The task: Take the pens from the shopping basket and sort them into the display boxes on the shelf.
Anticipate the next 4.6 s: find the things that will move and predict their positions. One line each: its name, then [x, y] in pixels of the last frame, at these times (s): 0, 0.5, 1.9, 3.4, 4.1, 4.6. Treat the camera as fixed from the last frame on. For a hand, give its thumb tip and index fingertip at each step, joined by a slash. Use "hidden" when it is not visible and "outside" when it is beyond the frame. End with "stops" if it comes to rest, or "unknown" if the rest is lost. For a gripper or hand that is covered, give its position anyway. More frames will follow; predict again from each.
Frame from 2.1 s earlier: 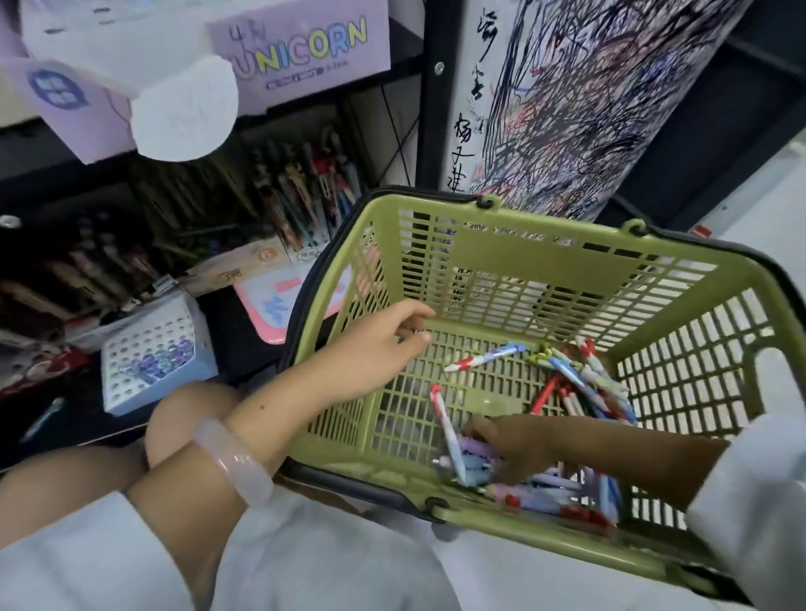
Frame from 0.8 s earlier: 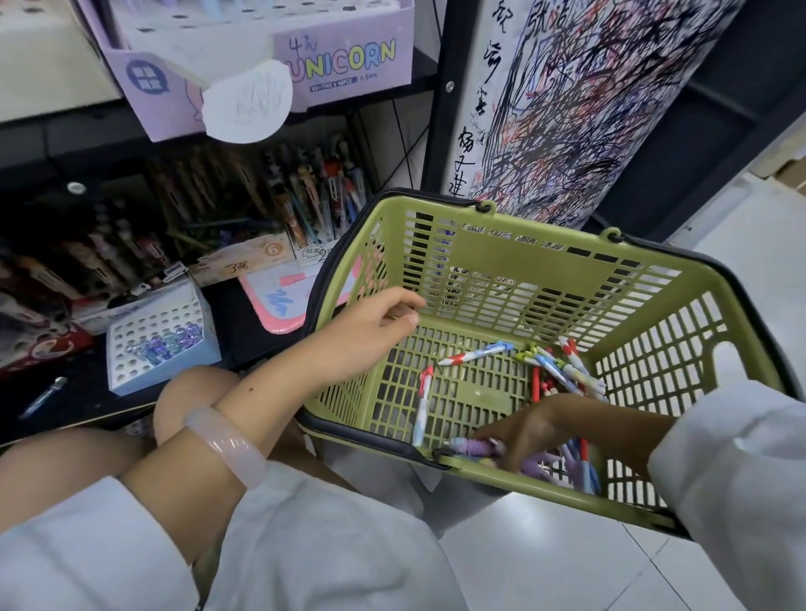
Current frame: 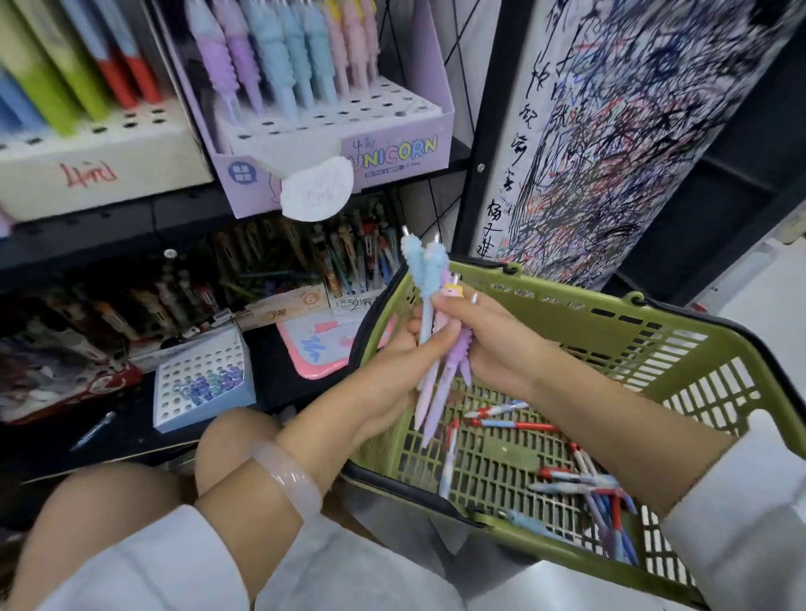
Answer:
purple unicorn pen: [461, 340] [395, 265] [41, 193] [233, 72] stops
blue unicorn pen: [435, 283] [356, 219] outside [133, 166] [310, 12] [304, 55]
purple unicorn pen: [446, 384] [383, 295] outside [116, 177] [165, 180] [158, 177]
pink unicorn pen: [435, 359] [365, 277] outside [75, 145] [130, 146] [122, 143]
blue unicorn pen: [422, 287] [347, 248] outside [5, 119] [65, 120] [55, 116]
left hand: [463, 317]/[462, 302] [377, 282]/[389, 292] outside [140, 156]/[168, 165] [178, 160]/[189, 200] [175, 159]/[183, 195]
right hand: [425, 300]/[407, 288] [371, 202]/[334, 232] outside [109, 93]/[116, 124] outside [301, 22]/[316, 13]

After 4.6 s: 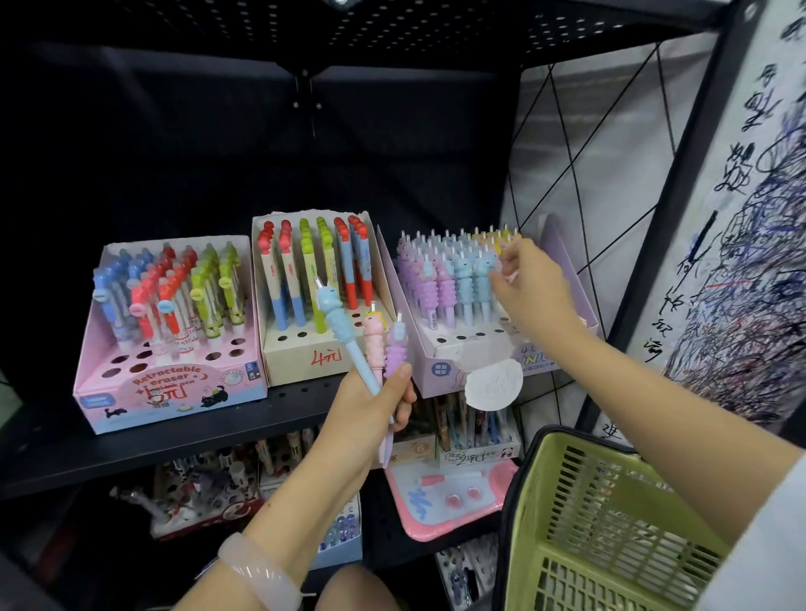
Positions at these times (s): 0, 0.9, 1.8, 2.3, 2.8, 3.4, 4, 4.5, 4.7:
purple unicorn pen: [394, 375] [447, 285] hidden hidden hidden hidden [439, 303] stops
pink unicorn pen: [375, 350] [360, 360] [436, 312] [555, 243] [533, 252] [527, 266] stops
blue unicorn pen: [345, 335] [338, 342] [391, 320] [467, 289] [459, 278] [451, 285] [506, 234] [511, 268] [500, 285]
left hand: [406, 363]/[410, 390] [377, 370]/[385, 383] [411, 344]/[426, 360] [472, 303]/[476, 329] [456, 293]/[472, 322] [460, 309]/[468, 320] [437, 310]/[452, 292] [426, 348]/[429, 321] [425, 349]/[431, 321]
right hand: [489, 268]/[497, 261] [442, 259]/[448, 257] [462, 263]/[452, 275] [575, 197]/[576, 205] [540, 212]/[548, 218] [534, 257]/[539, 260] [519, 204]/[514, 207] [510, 246]/[512, 246] [498, 278]/[503, 277]

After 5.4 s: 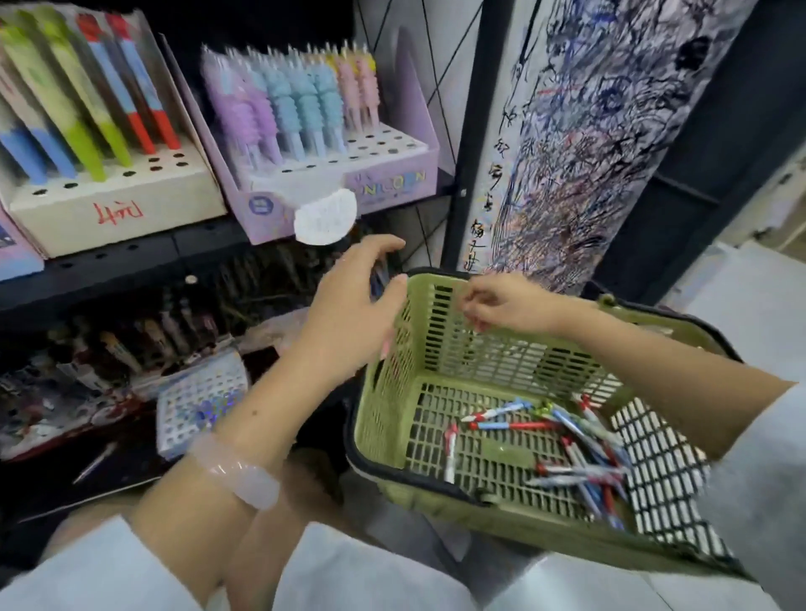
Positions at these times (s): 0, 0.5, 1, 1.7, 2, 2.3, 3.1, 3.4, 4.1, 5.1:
white pen with pink top: [450, 454] [450, 454] [453, 457] [393, 296] [226, 243] outside outside outside hidden hidden
blue pen with orange grip: [496, 411] [483, 414] [445, 432] [397, 251] [273, 200] [31, 184] outside outside outside outside
red and blue ball-top pen: [511, 426] [492, 424] [473, 460] [413, 283] [261, 243] outside outside outside outside outside
left hand: [402, 270]/[407, 238] [451, 346]/[455, 324] [447, 350]/[454, 336] [423, 312]/[432, 296] [307, 285]/[310, 275] [139, 278]/[115, 300] outside outside outside outside
right hand: [465, 306]/[458, 311] [510, 422]/[485, 398] [442, 449]/[454, 449] [381, 259]/[372, 281] [262, 214]/[254, 225] [61, 122]/[43, 121] outside outside outside outside

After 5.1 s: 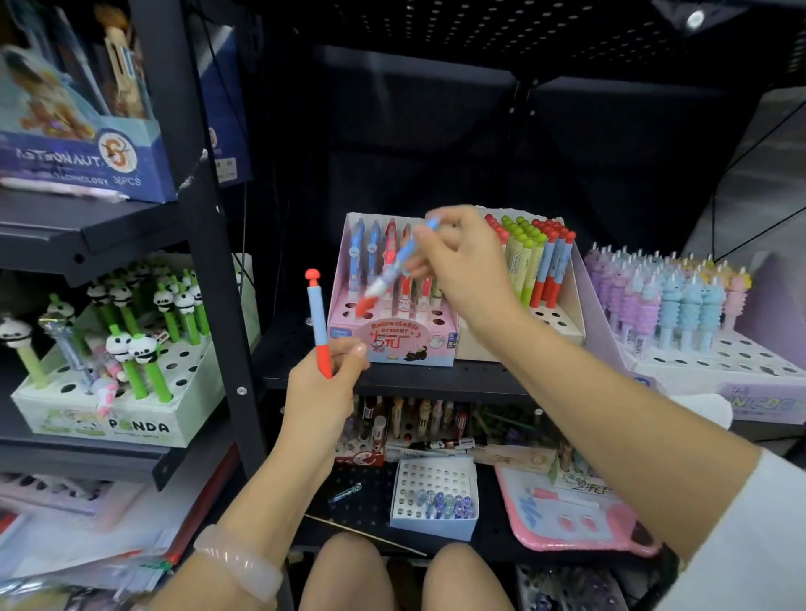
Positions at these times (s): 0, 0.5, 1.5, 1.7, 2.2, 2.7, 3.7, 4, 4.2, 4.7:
blue pen with orange grip: [394, 268] [370, 256] stops
red and blue ball-top pen: [319, 328] [301, 330] [437, 290] [552, 257] [561, 264] stops
white pen with pink top: hidden hidden hidden hidden hidden hidden hidden outside outside [791, 549]
green and white pen: hidden hidden hidden hidden hidden hidden hidden outside outside [744, 473]
green and white pen: hidden hidden hidden hidden hidden hidden hidden outside outside [742, 502]
blue pen with orange grip: hidden hidden hidden hidden hidden hidden hidden outside outside [773, 533]
left hand: [356, 341]/[364, 342] [300, 342]/[320, 340] [413, 331]/[426, 316] [455, 342]/[460, 319] [481, 352]/[491, 331] [682, 442]/[711, 431] outside outside outside [798, 511]/[795, 523]
right hand: [416, 225]/[420, 224] [361, 230]/[366, 229] [436, 273]/[432, 284] [556, 236]/[559, 248] [545, 277]/[551, 280] [688, 378]/[670, 383] outside outside outside [784, 524]/[748, 484]

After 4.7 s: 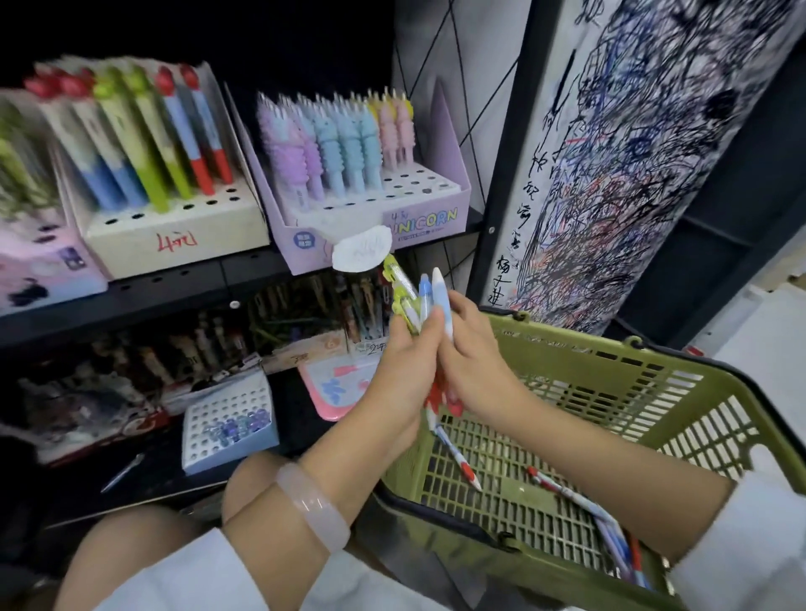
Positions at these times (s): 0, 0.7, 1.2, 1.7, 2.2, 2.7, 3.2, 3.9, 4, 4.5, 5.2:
white pen with pink top: [445, 334] [338, 311] [178, 310] [37, 318] outside outside stops
green and white pen: [403, 287] [275, 250] [92, 237] outside outside outside outside outside outside outside hidden
green and white pen: [405, 312] [272, 282] [103, 278] [8, 334] outside outside outside outside outside outside outside
blue pen with orange grip: [428, 328] [281, 293] [108, 277] outside outside outside outside outside outside outside outside
left hand: [435, 302]/[442, 312] [332, 315]/[314, 276] [164, 268]/[155, 258] [23, 270]/[41, 275] outside outside outside outside outside outside outside
right hand: [431, 317]/[415, 295] [322, 304]/[277, 323] [211, 240]/[208, 288] [16, 259]/[5, 256] outside outside outside outside/[1, 104] outside/[6, 119] outside outside

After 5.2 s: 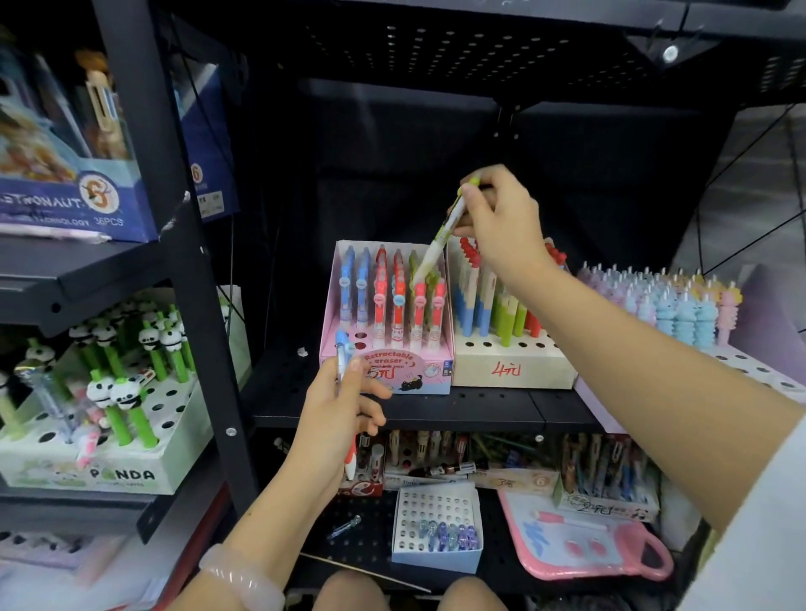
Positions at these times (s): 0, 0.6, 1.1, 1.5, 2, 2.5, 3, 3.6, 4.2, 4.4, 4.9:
green and white pen: [445, 232] [370, 288] [367, 253] [362, 299] [360, 307] [360, 307] [360, 307] hidden hidden hidden hidden
blue pen with orange grip: [345, 401] [333, 377] [297, 385] [302, 388] [322, 308] [347, 284] [344, 289] hidden hidden hidden hidden
left hand: [357, 354]/[372, 360] [346, 316]/[378, 336] [290, 333]/[319, 336] [300, 355]/[312, 350] [302, 335]/[312, 319] [310, 361]/[311, 337] [327, 359]/[338, 339] [784, 600]/outside outside outside outside
right hand: [464, 186]/[458, 188] [386, 219]/[357, 214] [372, 205]/[381, 203] [356, 274]/[367, 267] [321, 260]/[321, 253] [341, 237]/[352, 233] [350, 273]/[342, 236] outside/[767, 603] outside outside outside

